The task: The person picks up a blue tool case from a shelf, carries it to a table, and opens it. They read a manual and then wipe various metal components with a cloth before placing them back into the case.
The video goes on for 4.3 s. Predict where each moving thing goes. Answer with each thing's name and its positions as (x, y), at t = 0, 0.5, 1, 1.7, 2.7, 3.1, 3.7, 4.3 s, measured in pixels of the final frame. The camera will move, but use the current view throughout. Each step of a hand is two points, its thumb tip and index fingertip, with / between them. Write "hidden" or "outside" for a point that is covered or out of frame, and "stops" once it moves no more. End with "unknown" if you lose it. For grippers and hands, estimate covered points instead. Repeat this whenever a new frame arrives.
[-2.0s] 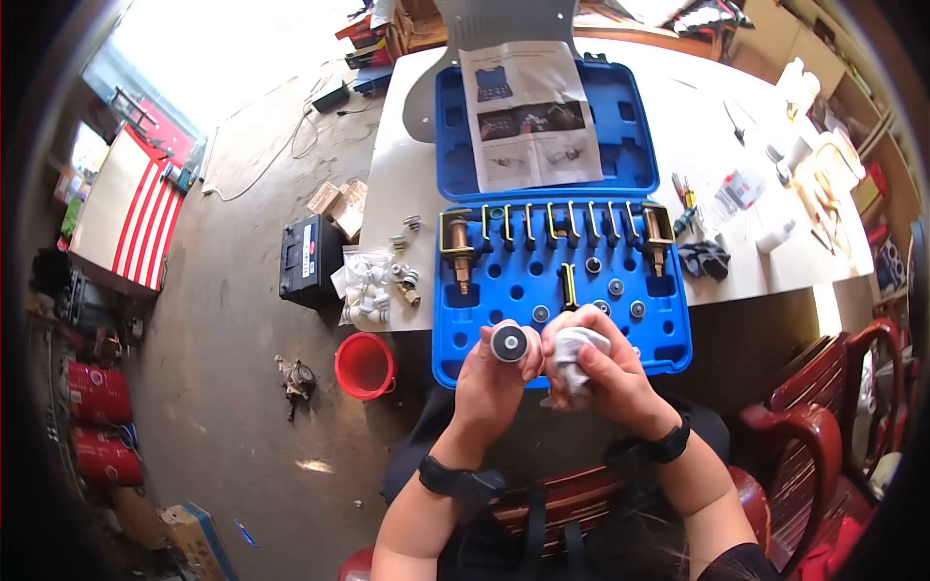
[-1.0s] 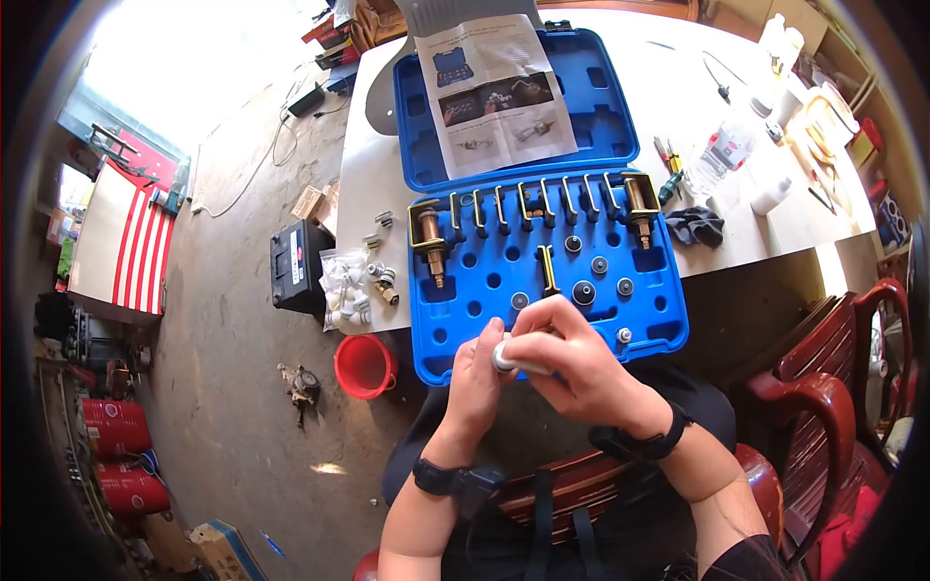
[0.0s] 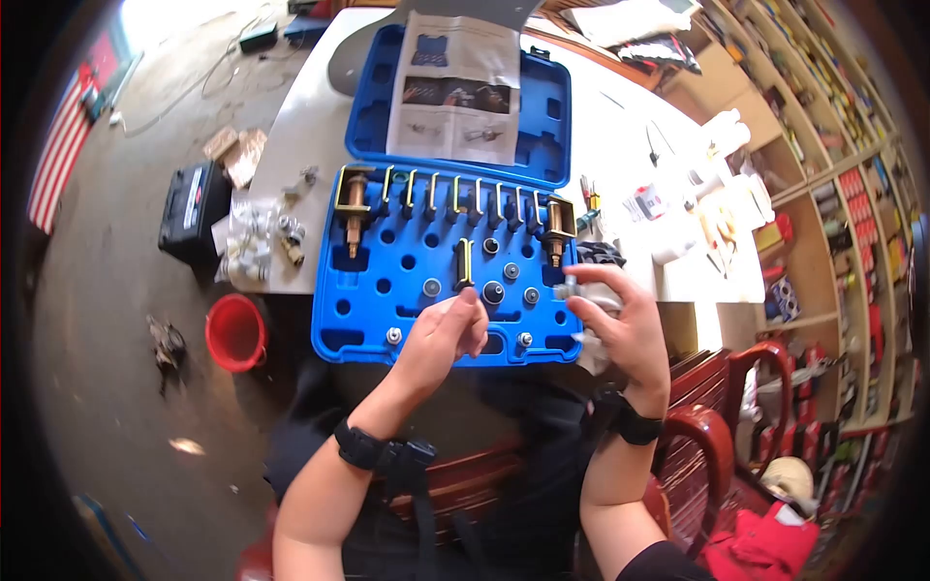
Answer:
white wiping cloth: (596, 320) (579, 335) (571, 324) (585, 331) (586, 322) (504, 300) (548, 311) (513, 320)
large round metal adapter with black seal: (565, 290) (562, 318) (558, 317) (565, 316) (558, 321) hidden hidden hidden
medium metal adapter with black seal: (493, 293) (493, 293) (493, 293) (493, 293) (493, 293) (493, 292) (528, 287) (492, 307)
left hand: (464, 283)/(476, 337) (496, 323)/(478, 340) (495, 324)/(478, 337) (495, 324)/(477, 337) (498, 346)/(479, 347) (495, 353)/(480, 350) (504, 325)/(505, 326) (467, 302)/(490, 292)
right hand: (568, 307)/(570, 278) (561, 329)/(567, 305) (559, 330)/(561, 303) (561, 315)/(576, 310) (557, 313)/(576, 293) (489, 308)/(485, 280) (535, 293)/(519, 271) (502, 310)/(483, 289)

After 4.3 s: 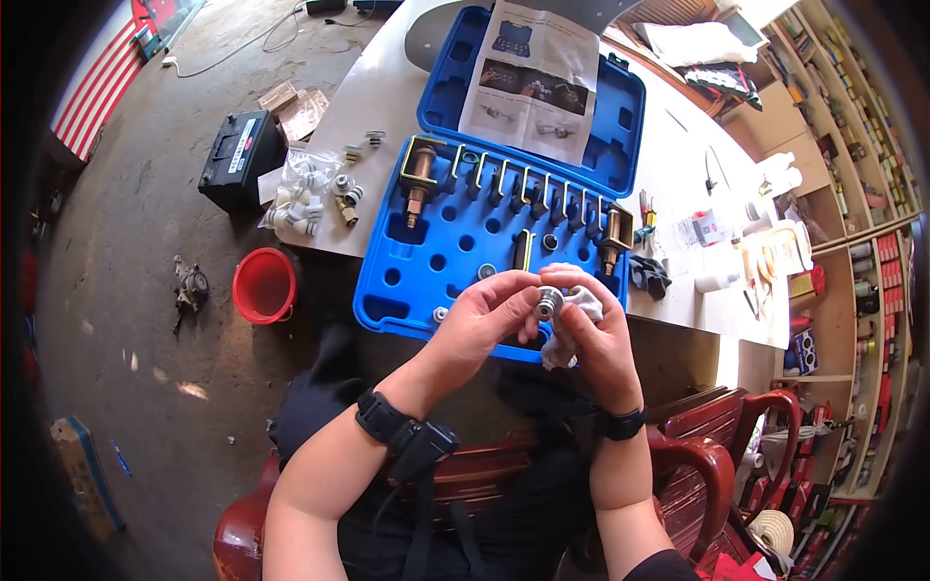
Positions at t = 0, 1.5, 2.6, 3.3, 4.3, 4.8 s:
white wiping cloth: (573, 320) (550, 329) (547, 324) (558, 317) (660, 310) (671, 309)
medium metal adapter with black seal: (548, 304) (522, 315) (522, 296) (540, 286) (569, 277) (563, 293)
left hand: (530, 293)/(552, 287) (509, 269)/(520, 315) (506, 255)/(508, 307) (541, 285)/(548, 285) (562, 289)/(583, 268) (557, 304)/(577, 285)
right hand: (565, 308)/(547, 283) (539, 315)/(536, 311) (537, 311)/(540, 283) (551, 302)/(562, 294) (706, 284)/(703, 278) (707, 281)/(703, 276)

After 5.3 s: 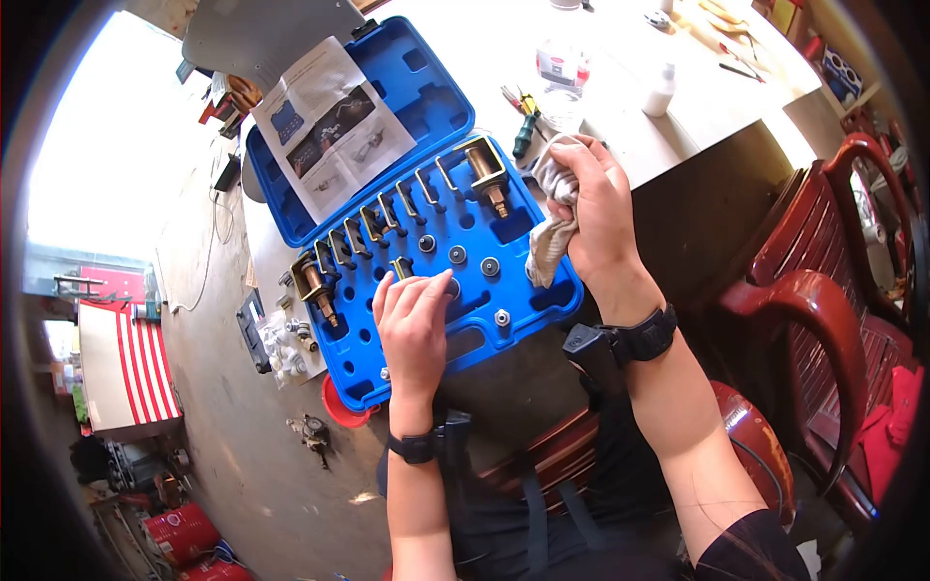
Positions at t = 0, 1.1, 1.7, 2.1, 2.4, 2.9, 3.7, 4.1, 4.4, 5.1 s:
white wiping cloth: (554, 208) (489, 264) (463, 310) (439, 317) (430, 324) (437, 329) (448, 309) (444, 315) stops
small metal adapter with black rings: (490, 266) (490, 268) (445, 302) (421, 311) (426, 311) (428, 321) (421, 309) stops
left hand: (451, 297)/(454, 277) (454, 303)/(448, 282) (434, 326)/(402, 295) (408, 336)/(395, 313) (408, 335)/(403, 309) (412, 339)/(414, 310) (395, 330)/(408, 300) (396, 322)/(395, 289) (393, 319)/(393, 300) (388, 331)/(396, 303)
right hand: (561, 143)/(558, 142) (487, 273)/(488, 251) (437, 310)/(437, 287) (417, 315)/(420, 287) (424, 311)/(423, 291) (410, 315)/(415, 300) (418, 296)/(424, 282) (417, 309)/(417, 293) stops

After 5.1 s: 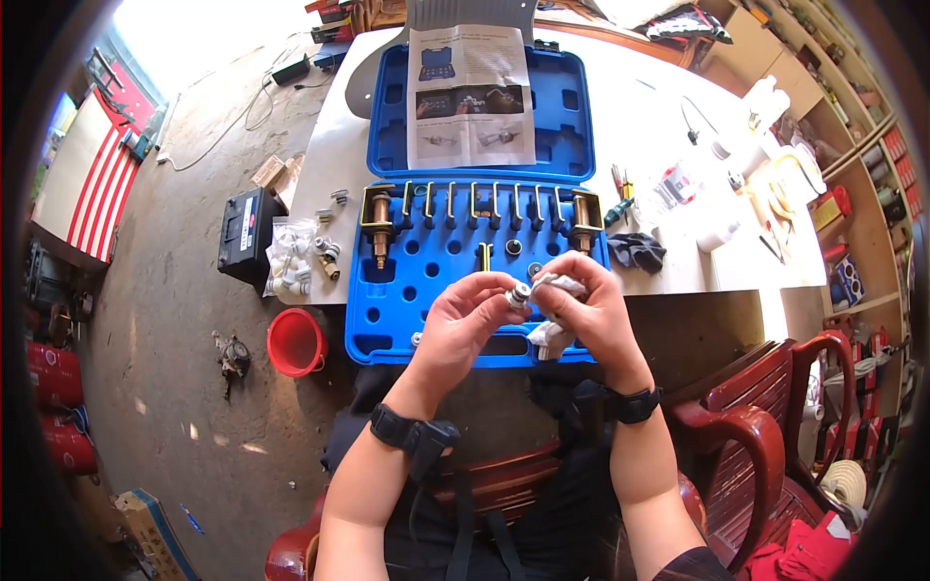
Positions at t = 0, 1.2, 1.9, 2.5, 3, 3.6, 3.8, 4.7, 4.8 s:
white wiping cloth: (555, 311) (544, 319) (544, 319) (543, 330) (553, 317) (540, 308) (542, 304) (589, 285) (622, 277)
small metal adapter with black rings: (519, 295) (525, 308) (514, 296) (522, 313) (509, 299) (506, 299) (501, 291) (502, 285) (506, 282)
left hand: (502, 300)/(515, 281) (516, 321)/(518, 292) (512, 310)/(514, 275) (518, 329)/(524, 302) (503, 306)/(515, 282) (499, 307)/(512, 286) (491, 298)/(507, 278) (496, 294)/(497, 278) (504, 291)/(503, 272)
right hand: (539, 292)/(542, 281) (533, 296)/(535, 295) (531, 292)/(528, 293) (536, 302)/(543, 308) (540, 293)/(544, 300) (524, 298)/(519, 288) (523, 298)/(518, 289) (596, 251)/(601, 249) (647, 238)/(646, 239)

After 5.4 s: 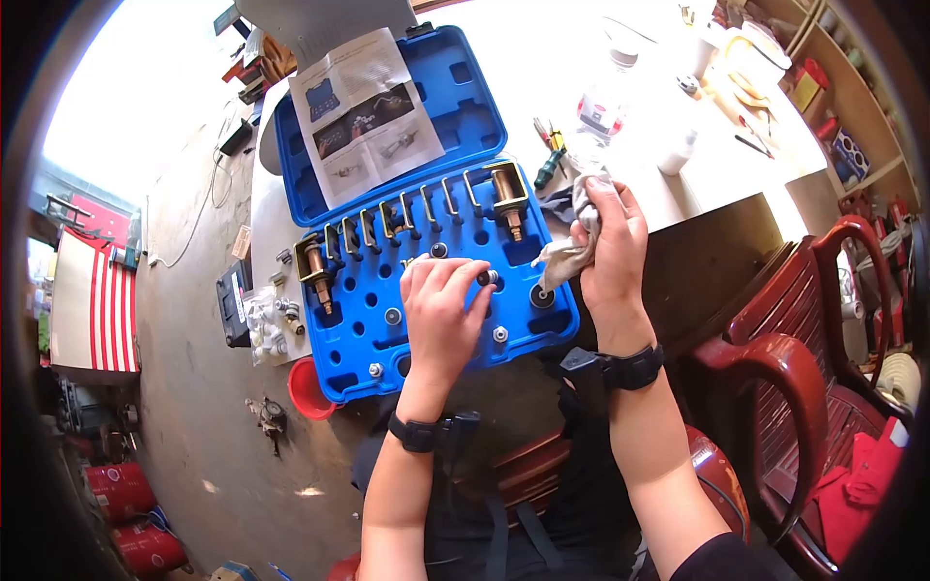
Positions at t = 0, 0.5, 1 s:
white wiping cloth: (577, 232) (491, 298) (542, 216)
small metal adapter with black rings: (488, 277) (457, 273) (476, 285)
left hand: (485, 287)/(482, 266) (452, 288)/(443, 267) (475, 294)/(468, 274)
right hand: (586, 184)/(583, 183) (494, 287)/(494, 279) (529, 218)/(530, 213)

